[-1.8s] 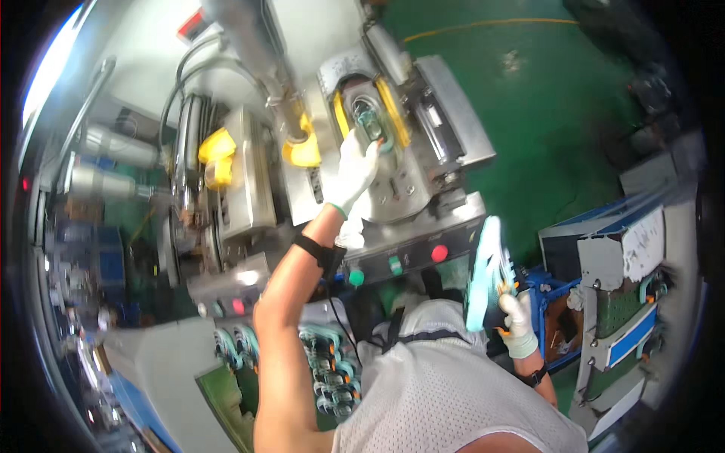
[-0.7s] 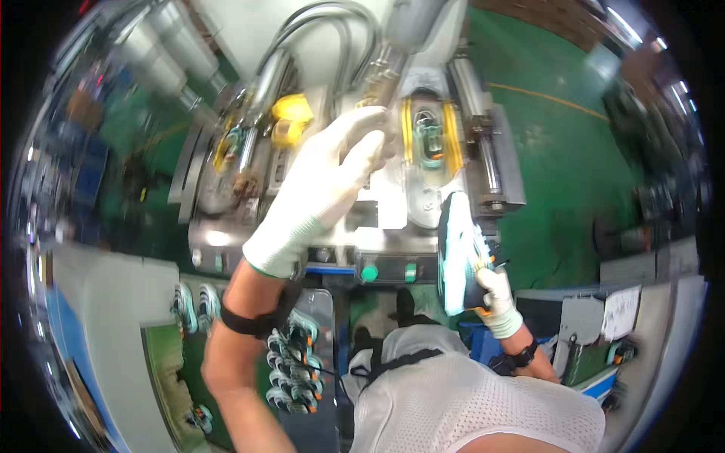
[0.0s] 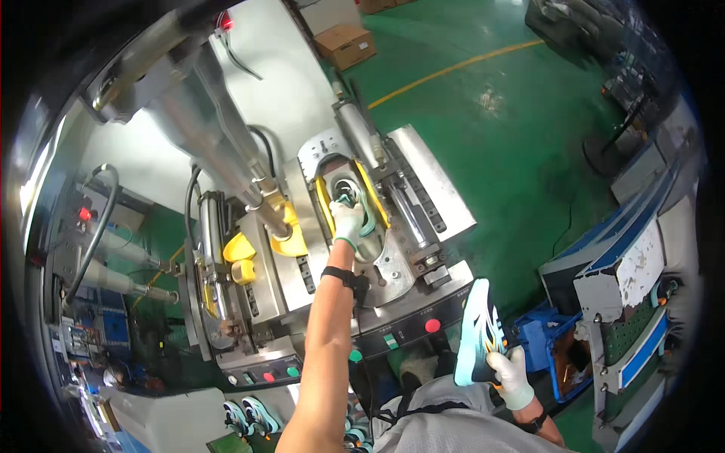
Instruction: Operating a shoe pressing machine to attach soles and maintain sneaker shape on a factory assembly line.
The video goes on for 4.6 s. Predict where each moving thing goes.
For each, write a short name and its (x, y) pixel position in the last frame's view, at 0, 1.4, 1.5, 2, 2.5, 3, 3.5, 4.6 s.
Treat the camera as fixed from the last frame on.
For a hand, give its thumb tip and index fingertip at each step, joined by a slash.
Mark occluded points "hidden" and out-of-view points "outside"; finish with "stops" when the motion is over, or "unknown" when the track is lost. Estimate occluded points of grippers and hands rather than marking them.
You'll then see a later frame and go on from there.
black and mint sneaker: (480, 334) (319, 267) (319, 267) (319, 267) hidden hidden hidden hidden
black and mint sneaker: (352, 204) outside outside outside outside stops
left hand: (358, 202)/(341, 201) outside outside outside outside (265, 438)/(263, 433) (294, 416)/(274, 415) (371, 398)/(365, 394)
right hand: (488, 355)/(484, 332) (385, 345)/(355, 326) (382, 347)/(353, 329) (363, 427)/(339, 415) outside outside outside outside

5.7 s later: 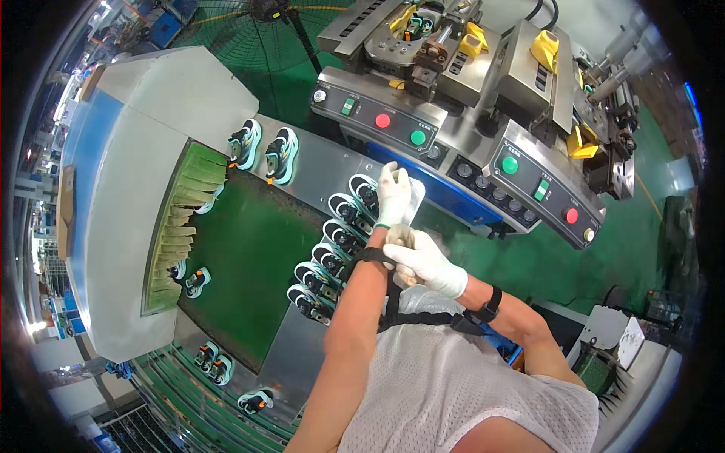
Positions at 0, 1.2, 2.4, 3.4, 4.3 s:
black and mint sneaker: (197, 282) (197, 282) (323, 224) (527, 177) (409, 25)
black and mint sneaker: (417, 27) (417, 27) (417, 27) (410, 33) (346, 186)
left hand: (404, 171)/(396, 165) (280, 284)/(274, 277) (326, 238)/(323, 228) (415, 38)/(403, 25) (337, 187)/(323, 185)
right hand: (390, 248)/(393, 249) (428, 239)/(428, 232) (333, 253)/(335, 214) (542, 192)/(535, 171) (408, 19)/(411, 21)

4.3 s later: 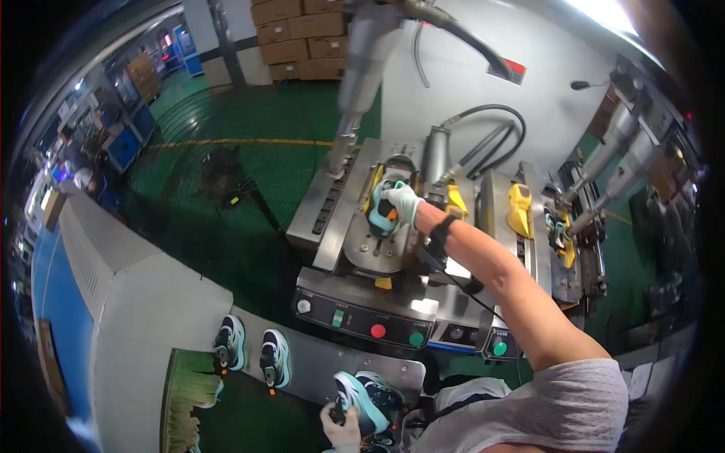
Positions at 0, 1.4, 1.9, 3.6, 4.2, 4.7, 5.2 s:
black and mint sneaker: (359, 404) (364, 419) outside outside hidden hidden hidden
left hand: (350, 407)/(333, 402) (371, 428)/(353, 424) outside outside unknown
right hand: (380, 194)/(383, 193) (411, 346)/(402, 317) (424, 386)/(412, 361) outside unknown

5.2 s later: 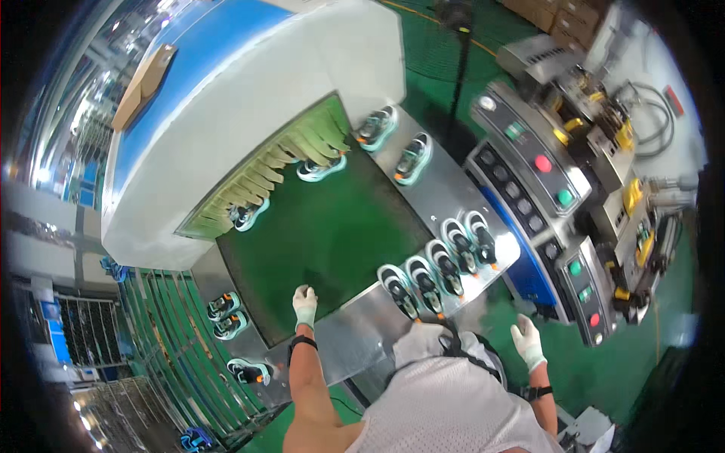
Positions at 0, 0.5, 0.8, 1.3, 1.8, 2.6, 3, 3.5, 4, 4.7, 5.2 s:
black and mint sneaker: (641, 230) (641, 230) (641, 230) (641, 230) (641, 230) (627, 215) (638, 224) (496, 259) (435, 263) (382, 297) (377, 293)
black and mint sneaker: (249, 212) (248, 202) (258, 205) (338, 236) (610, 260) (631, 356) (660, 300) (632, 217) (648, 213) hidden hidden
left hand: (310, 286)/(306, 283) (255, 214)/(246, 212) (260, 220)/(258, 219) (357, 255)/(357, 251) (580, 304)/(582, 296) (626, 220)/(629, 200) (634, 213)/(632, 204) (482, 253)/(471, 238) (419, 273)/(410, 261) (398, 304)/(373, 302) (389, 301)/(364, 293)
right hand: (514, 329)/(520, 317) (557, 373)/(559, 376) (530, 315)/(532, 314) (457, 291)/(460, 260) (551, 298)/(574, 276) (590, 369)/(596, 361) (637, 313)/(639, 307) (623, 212)/(629, 221) (587, 245)/(608, 226) (491, 271)/(496, 242) (501, 286)/(507, 270)

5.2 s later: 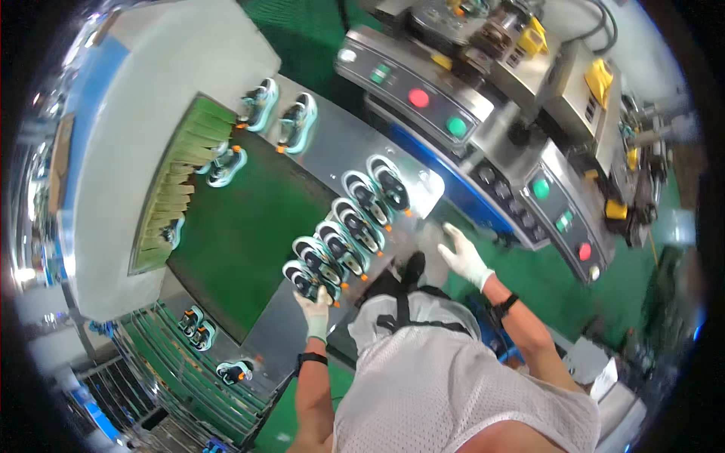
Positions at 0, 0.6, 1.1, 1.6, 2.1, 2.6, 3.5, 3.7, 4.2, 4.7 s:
left hand: (322, 288)/(297, 285) (298, 312)/(293, 296) (500, 301)/(521, 263) (534, 304)/(534, 273) (514, 305)/(511, 285) (514, 307)/(500, 291) (487, 299)/(488, 276) (438, 274)/(437, 259) (331, 297)/(325, 289) (271, 246)/(262, 241)
right hand: (440, 248)/(447, 225) (601, 208)/(590, 179) (695, 178)/(678, 139) (585, 157)/(556, 134) (495, 188)/(495, 171) (448, 213)/(452, 212) (483, 185)/(473, 173) (500, 212)/(481, 205) (453, 266)/(452, 256) (480, 279)/(483, 271)

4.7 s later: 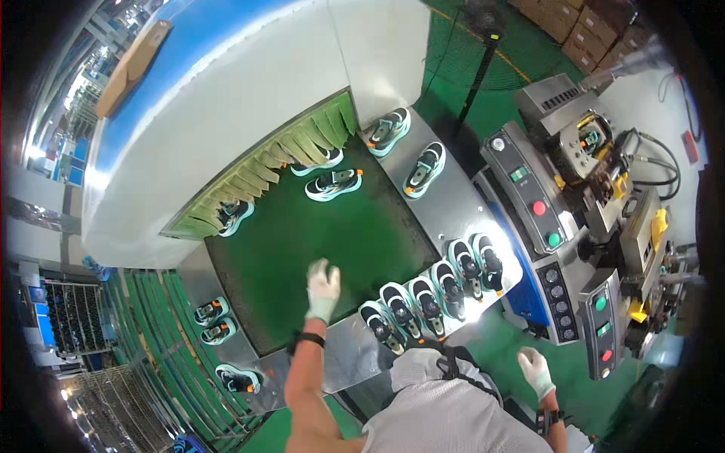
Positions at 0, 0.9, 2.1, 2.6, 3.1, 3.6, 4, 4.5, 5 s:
black and mint sneaker: (590, 140) (590, 140) (575, 131) (574, 147) (480, 277) (485, 283) (450, 298) (350, 364) (371, 353)
black and mint sneaker: (334, 183) (380, 259) (624, 302) (636, 197) (582, 147) (603, 134) (612, 133) (612, 133) hidden
left hand: (335, 271)/(325, 262) (383, 258)/(381, 251) (574, 139)/(568, 124) (565, 148)/(558, 130) (478, 281)/(455, 271) (477, 298)/(458, 286) (440, 306)/(421, 298) (351, 359)/(332, 361) (335, 329)/(321, 326)
right hand: (520, 357)/(522, 352) (479, 334)/(482, 320) (612, 323)/(610, 304) (631, 209)/(625, 198) (571, 141)/(571, 143) (593, 124)/(598, 122) (551, 259)/(562, 228) (536, 296)/(551, 268) (527, 330)/(537, 309)

